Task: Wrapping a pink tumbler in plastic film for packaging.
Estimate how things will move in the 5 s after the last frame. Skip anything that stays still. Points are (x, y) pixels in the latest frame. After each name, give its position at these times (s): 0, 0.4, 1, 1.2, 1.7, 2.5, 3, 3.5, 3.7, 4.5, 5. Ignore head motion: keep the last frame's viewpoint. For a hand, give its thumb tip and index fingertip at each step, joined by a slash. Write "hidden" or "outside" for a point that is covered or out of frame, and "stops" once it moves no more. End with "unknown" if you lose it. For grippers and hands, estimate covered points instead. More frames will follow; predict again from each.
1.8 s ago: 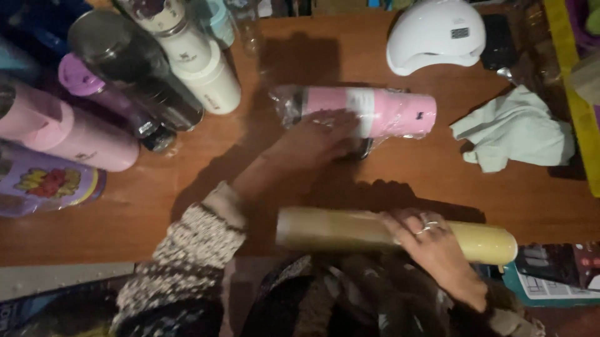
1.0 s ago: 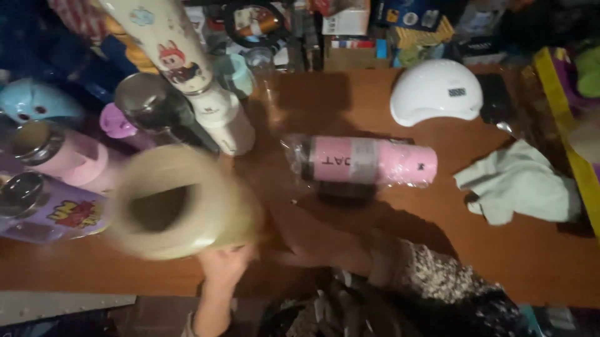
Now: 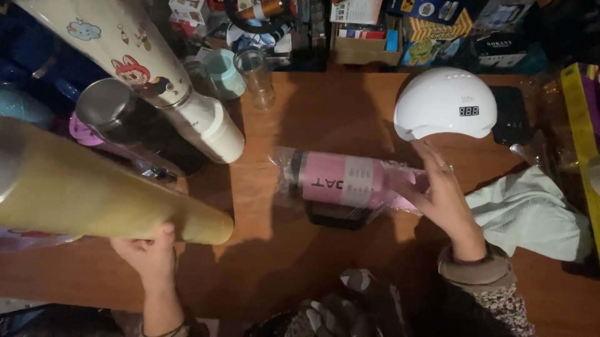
yellowish roll of plastic film: (103, 195) (104, 196) (153, 215) stops
left hand: (166, 225)/(136, 213) (186, 225)/(146, 211) (193, 236)/(121, 230) (248, 273)/(239, 260) (301, 176)/(270, 149) (272, 177)/(258, 163) (270, 177)/(260, 167) (267, 178)/(261, 169) (267, 177)/(261, 169) (369, 194)/(359, 148) (379, 180)/(361, 149)
right hand: (399, 186)/(413, 143) (372, 201)/(385, 144) (353, 213)/(348, 144) (392, 170)/(401, 127) (432, 192)/(442, 178) (425, 191)/(425, 187) (378, 204)/(390, 189) (405, 204)/(408, 213) (407, 221)/(414, 229) (399, 201)/(389, 207) (405, 199)/(390, 190)

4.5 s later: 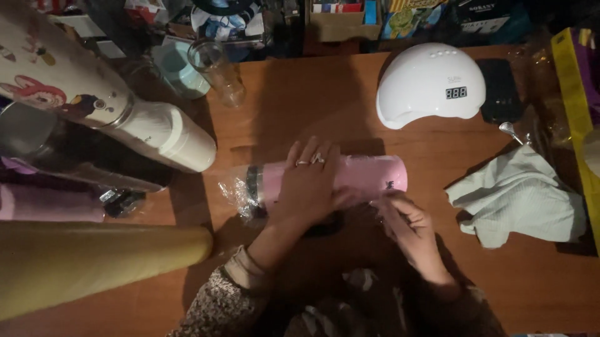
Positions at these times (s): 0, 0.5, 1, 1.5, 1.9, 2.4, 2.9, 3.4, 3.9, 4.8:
clear sheet of plastic film: (311, 190) (315, 186) (312, 188) (313, 187) (313, 191) (319, 194) (319, 196) (319, 192) (318, 178) (324, 179)
left hand: (351, 194)/(337, 146) (359, 181)/(337, 147) (354, 189)/(335, 149) (356, 195)/(338, 151) (357, 204)/(345, 156) (359, 214)/(354, 159) (374, 240)/(379, 183) (362, 255)/(379, 197) (364, 272)/(364, 199) (359, 260)/(370, 209)
right hand: (383, 201)/(373, 208) (389, 199)/(372, 190) (395, 190)/(389, 197) (401, 188)/(393, 190) (387, 195)/(382, 189) (398, 206)/(393, 211) (388, 233)/(390, 229) (393, 239)/(392, 215) (383, 246)/(378, 237) (375, 259)/(378, 254)

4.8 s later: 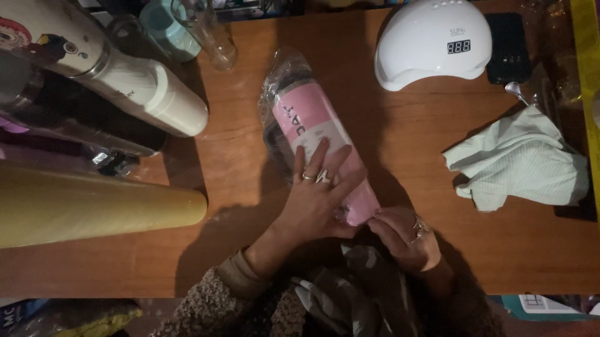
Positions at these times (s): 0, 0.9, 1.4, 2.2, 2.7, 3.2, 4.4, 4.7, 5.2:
left hand: (351, 227)/(362, 174) (342, 237)/(351, 229) (339, 231)/(340, 226) (331, 239)/(332, 234) (329, 235)/(330, 230) (346, 231)/(348, 221) (342, 227)/(333, 206) (342, 227)/(335, 205) (343, 237)/(330, 208)
right hand: (366, 224)/(369, 219) (352, 223)/(354, 211) (356, 226)/(351, 222) (354, 222)/(355, 221) (358, 224)/(364, 222) (375, 201)/(374, 191) (370, 203)/(373, 184) (350, 198)/(359, 155) (381, 194)/(381, 176)

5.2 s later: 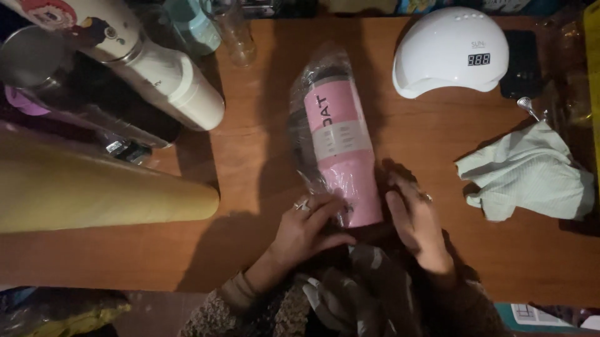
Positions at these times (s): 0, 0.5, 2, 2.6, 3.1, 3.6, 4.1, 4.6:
pink tumbler with black handle: (340, 144) (341, 141) (369, 140) (365, 143) (366, 149) stops
clear sheet of plastic film: (331, 140) (333, 137) (365, 138) (362, 141) (362, 145) (363, 144) stops
left hand: (353, 236)/(342, 206) (321, 219)/(305, 195) (368, 221)/(355, 210) (357, 232)/(350, 227) (351, 238)/(349, 215) (349, 229)/(345, 225) (352, 231)/(348, 223) (359, 229)/(355, 218)
right hand: (389, 196)/(389, 179) (349, 222)/(377, 172) (396, 177)/(376, 179) (392, 180)/(368, 185) (382, 184)/(359, 188) (375, 209)/(381, 195) (359, 206)/(413, 206) (402, 194)/(385, 190)

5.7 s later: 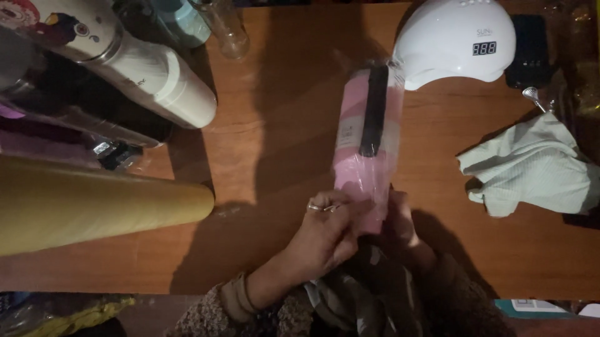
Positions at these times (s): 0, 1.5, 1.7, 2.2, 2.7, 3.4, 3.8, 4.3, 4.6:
pink tumbler with black handle: (367, 145) (377, 147) (376, 146) (378, 148) (380, 146) (377, 145) (378, 145) (370, 145) (368, 145)
clear sheet of plastic film: (370, 141) (380, 143) (380, 142) (381, 144) (384, 142) (381, 142) (382, 141) (373, 141) (371, 141)
left hand: (354, 238)/(368, 205) (362, 241)/(360, 228) (358, 240)/(362, 219) (355, 237)/(349, 224) (345, 227)/(339, 216) (348, 221)/(322, 159) (346, 228)/(327, 162) (371, 241)/(357, 185) (368, 238)/(352, 185)
right hand: (391, 201)/(362, 177) (401, 183)/(371, 173) (401, 184)/(377, 180) (400, 189)/(377, 174) (399, 205)/(379, 169) (410, 178)/(386, 169) (402, 201)/(381, 164) (407, 180)/(375, 168) (402, 195)/(368, 176)

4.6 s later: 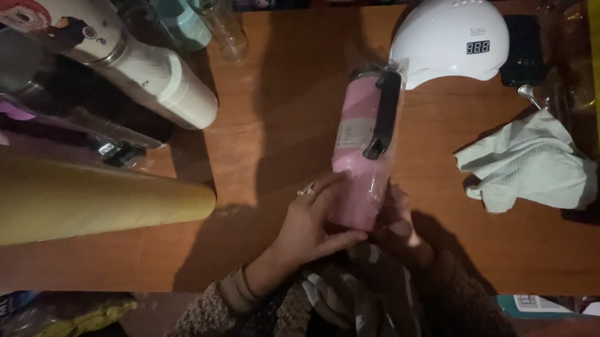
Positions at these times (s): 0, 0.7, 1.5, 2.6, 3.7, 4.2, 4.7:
pink tumbler with black handle: (366, 147) (370, 149) (370, 152) (375, 153) (383, 187) (386, 173) (380, 171)
clear sheet of plastic film: (368, 143) (374, 146) (373, 147) (379, 149) (369, 189) (372, 177) (370, 170)
left hand: (366, 239)/(349, 186) (378, 215)/(365, 199) (379, 205)/(378, 201) (346, 192)/(334, 157) (291, 190)/(291, 186) (285, 208)/(285, 204) (289, 205)/(290, 199)
right hand: (400, 196)/(366, 177) (384, 202)/(368, 176) (382, 202)/(368, 179) (397, 156)/(362, 158) (443, 191)/(432, 195) (444, 177)/(428, 176) (450, 150)/(426, 172)

